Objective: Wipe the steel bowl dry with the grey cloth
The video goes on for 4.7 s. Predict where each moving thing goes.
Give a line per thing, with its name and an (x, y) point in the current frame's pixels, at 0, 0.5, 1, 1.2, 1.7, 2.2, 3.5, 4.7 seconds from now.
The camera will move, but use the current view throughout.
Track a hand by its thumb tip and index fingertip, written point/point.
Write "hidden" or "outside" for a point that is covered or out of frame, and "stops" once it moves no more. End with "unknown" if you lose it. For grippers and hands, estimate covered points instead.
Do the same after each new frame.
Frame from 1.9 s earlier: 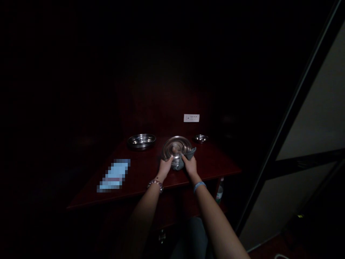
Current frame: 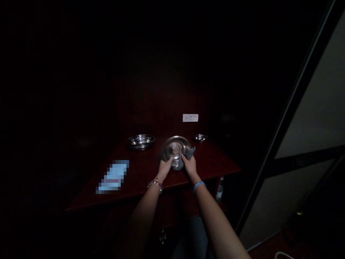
left hand: (174, 158)/(173, 154) (168, 152)/(170, 151) (166, 151)/(171, 152) (167, 151)/(171, 152) (175, 153)/(174, 149) (181, 160)/(178, 154) (175, 158)/(174, 153) (174, 155)/(174, 153)

